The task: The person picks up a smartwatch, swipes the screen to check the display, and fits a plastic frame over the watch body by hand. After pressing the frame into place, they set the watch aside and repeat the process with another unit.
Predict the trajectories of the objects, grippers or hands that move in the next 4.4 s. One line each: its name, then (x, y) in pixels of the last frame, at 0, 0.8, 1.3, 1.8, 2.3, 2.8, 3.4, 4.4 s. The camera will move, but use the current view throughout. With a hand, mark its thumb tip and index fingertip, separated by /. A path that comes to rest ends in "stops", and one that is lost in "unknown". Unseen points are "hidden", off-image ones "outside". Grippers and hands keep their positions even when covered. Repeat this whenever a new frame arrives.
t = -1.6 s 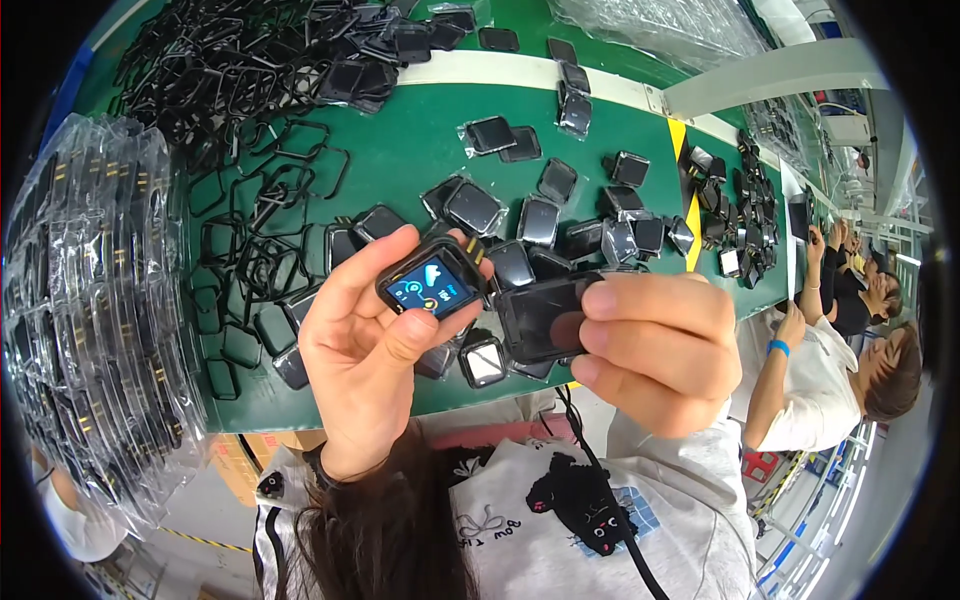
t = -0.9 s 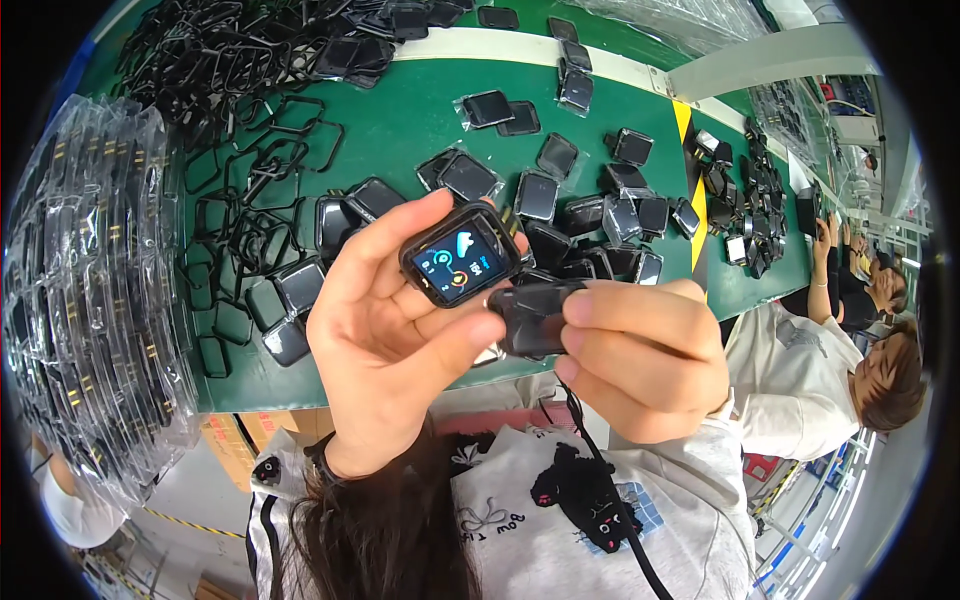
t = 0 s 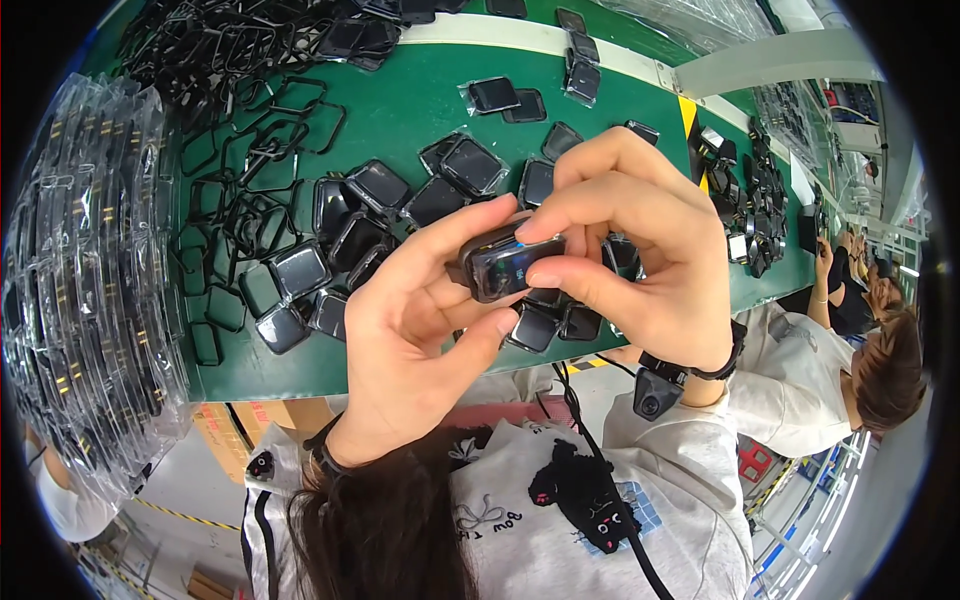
black smartwatch body: (510, 261) (551, 303) (539, 269) (553, 284) (552, 294) (526, 291) (562, 310) (711, 233)
dark watch cover glass: (518, 267) (555, 316) (542, 281) (553, 293) (552, 301) (557, 309) (563, 318) (710, 235)
left hand: (508, 311)/(500, 195) (556, 395)/(483, 202) (553, 356)/(480, 202) (546, 309)/(513, 258) (543, 323)/(522, 260) (504, 313)/(548, 320) (557, 340)/(473, 317) (609, 303)/(625, 281)
right hand: (540, 282)/(537, 232) (596, 314)/(596, 249) (554, 315)/(565, 222) (557, 322)/(568, 259) (562, 316)/(576, 266) (535, 343)/(556, 296) (542, 353)/(568, 292) (707, 250)/(723, 210)

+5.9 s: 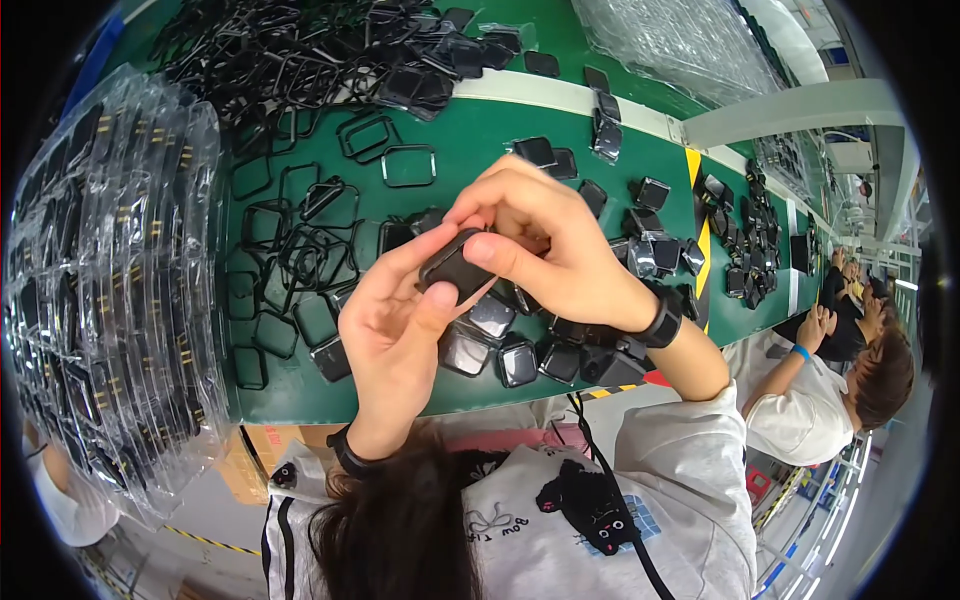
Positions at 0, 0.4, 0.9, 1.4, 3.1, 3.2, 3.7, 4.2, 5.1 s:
black smartwatch body: (458, 265) (427, 240) (457, 243) (507, 264) (571, 343) (563, 353) (570, 347) (599, 342) (721, 287)
dark watch cover glass: (534, 151) (536, 151) (600, 237) (613, 327) (582, 352) (575, 360) (579, 355) (613, 347) (726, 290)
left hand: (445, 283)/(438, 220) (406, 256)/(403, 196) (439, 254)/(437, 193) (496, 280)/(494, 212) (558, 344)/(561, 319) (564, 357)/(569, 340) (548, 341)/(569, 313) (590, 341)/(609, 332) (636, 340)/(640, 303)
right hand: (469, 249)/(460, 214) (535, 170)/(524, 135) (611, 251)/(628, 225) (607, 346)/(646, 351) (574, 373)/(587, 326) (575, 377)/(586, 333) (570, 357)/(587, 332) (613, 351)/(623, 337) (716, 291)/(723, 263)

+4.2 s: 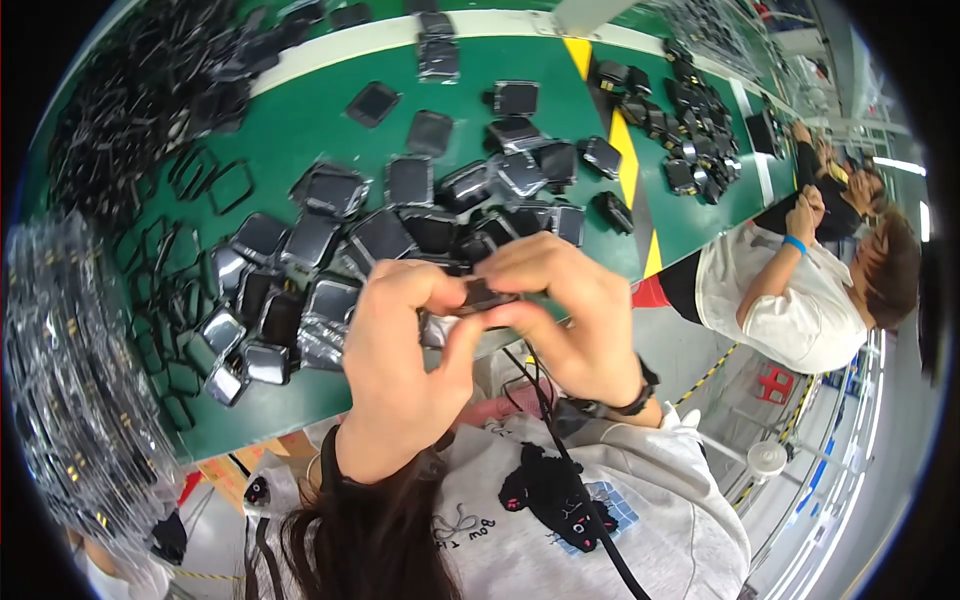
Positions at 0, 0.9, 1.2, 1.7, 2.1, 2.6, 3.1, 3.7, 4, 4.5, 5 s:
black smartwatch body: (483, 295) (657, 184) hidden hidden hidden hidden hidden hidden hidden hidden hidden
dark watch cover glass: (485, 301) (657, 187) hidden hidden hidden hidden hidden hidden hidden hidden hidden
black smartwatch body: hidden (556, 273) (395, 308) (190, 310) (487, 327) (498, 347) (508, 366) (325, 311) (187, 327) (153, 344) (200, 297)
black plastic frame: hidden hidden (395, 308) (191, 311) (479, 332) (492, 351) (505, 370) (392, 328) hidden hidden hidden
left hand: (462, 300)/(462, 287) (526, 282)/(529, 233) (427, 342)/(396, 233) (221, 328)/(172, 275) (465, 369)/(465, 279) (491, 377)/(517, 339) (468, 402)/(494, 374) (306, 340)/(290, 259) (170, 357)/(170, 298) (141, 369)/(141, 328) (191, 324)/(185, 274)
right hand: (496, 304)/(499, 284) (645, 192)/(644, 155) (434, 169)/(398, 142) (211, 260)/(205, 227) (506, 311)/(512, 276) (548, 340)/(550, 322) (551, 358)/(554, 338) (410, 389)/(412, 358) (304, 309)/(291, 286) (244, 176)/(218, 164) (412, 122)/(384, 85)

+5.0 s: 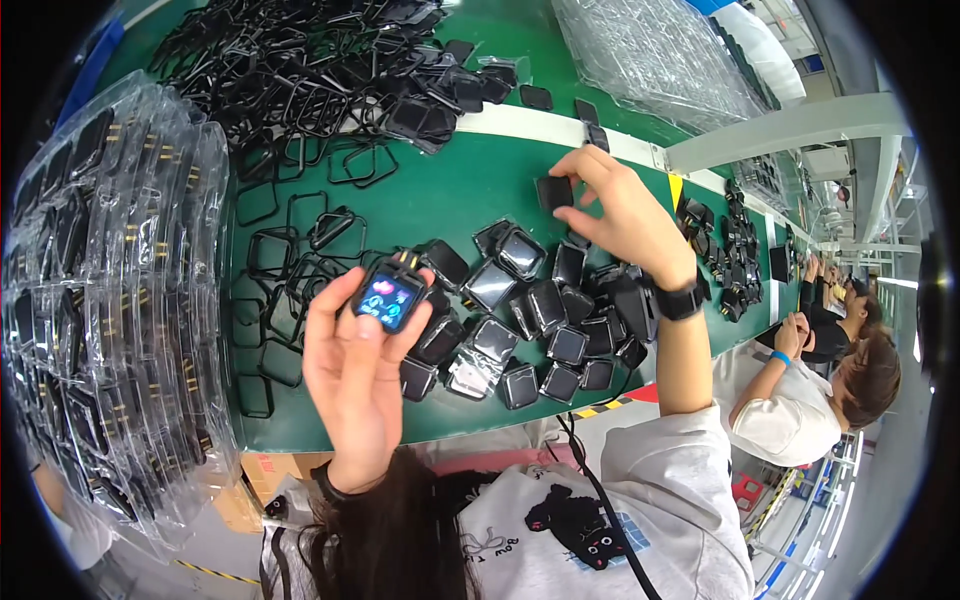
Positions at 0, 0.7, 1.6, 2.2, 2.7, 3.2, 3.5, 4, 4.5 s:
black smartwatch body: (390, 295) (474, 297) (516, 329) (533, 359) (526, 359) (519, 358) (536, 391) (523, 371) (520, 368)
dark watch cover glass: (555, 193) (537, 332) (554, 327) (553, 359) (544, 359) (534, 361) (549, 392) (532, 374) (527, 371)
left hand: (370, 317)/(358, 264) (550, 349)/(498, 263) (563, 363)/(547, 288) (575, 384)/(573, 310) (579, 365)/(574, 314) (568, 370)/(561, 329) (587, 389)/(580, 358) (557, 368)/(575, 344) (568, 380)/(564, 356)
right hand: (569, 214)/(562, 178) (552, 372)/(562, 352) (619, 382)/(621, 372) (583, 357)/(593, 328) (605, 354)/(589, 319) (587, 363)/(578, 328) (598, 384)/(599, 356) (593, 371)/(604, 345) (588, 370)/(597, 348)

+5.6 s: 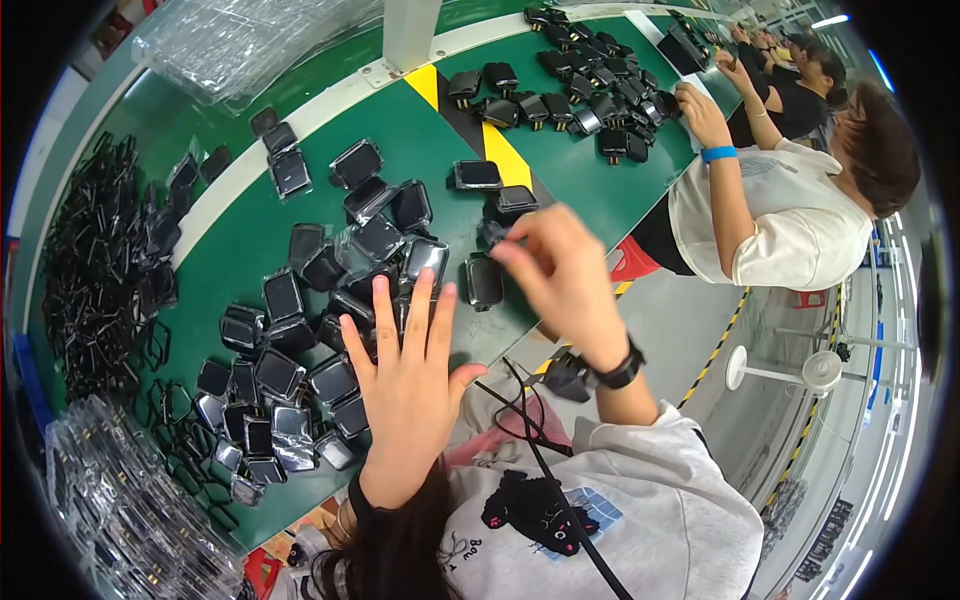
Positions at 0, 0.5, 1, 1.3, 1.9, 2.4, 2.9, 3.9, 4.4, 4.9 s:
black smartwatch body: (497, 237) (503, 132) hidden hidden hidden hidden hidden hidden hidden hidden
black smartwatch body: hidden (423, 317) (239, 404) (198, 428) (238, 417) (246, 408) (248, 396) (248, 395) (251, 407) (250, 435)
dark watch cover glass: hidden hidden hidden hidden hidden (262, 179) (268, 242) (239, 429) (275, 438) (273, 455)
small stack of cover glasses: (290, 172) (290, 172) (290, 172) (290, 172) (290, 172) (280, 174) (247, 200) stops
left hand: (476, 369)/(443, 290) (444, 364)/(422, 304) (263, 404)/(209, 363) (185, 445)/(178, 400) (240, 440)/(222, 386) (235, 429)/(227, 365) (236, 413)/(228, 359) (237, 414)/(226, 363) (248, 426)/(225, 368) (271, 472)/(232, 420)
right hand: (508, 245)/(520, 235) (497, 147)/(505, 115) (273, 368)/(258, 333) (258, 351)/(242, 339) (256, 429)/(228, 416) (291, 192)/(263, 179) (305, 209)/(290, 194) (282, 424)/(259, 440) (327, 446)/(298, 455) (330, 452)/(301, 465)

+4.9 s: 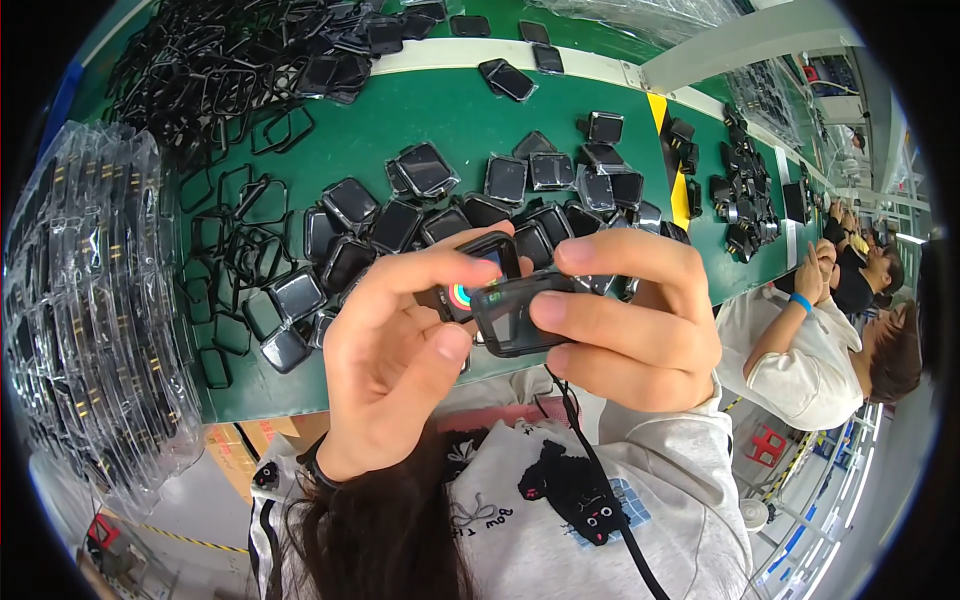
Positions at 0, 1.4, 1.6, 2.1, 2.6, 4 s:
black smartwatch body: (477, 277) (475, 283) (477, 284) (486, 289) (492, 290) (505, 297)
dark watch cover glass: (523, 312) (494, 331) (492, 331) (507, 330) (499, 329) (514, 326)
left hand: (462, 334)/(474, 248) (457, 331)/(480, 319) (451, 331)/(479, 316) (468, 341)/(480, 321) (472, 340)/(475, 326) (478, 349)/(481, 334)
right hand: (556, 339)/(567, 334) (533, 344)/(538, 366) (533, 344)/(538, 366) (550, 334)/(556, 352) (538, 343)/(543, 361) (548, 337)/(567, 348)

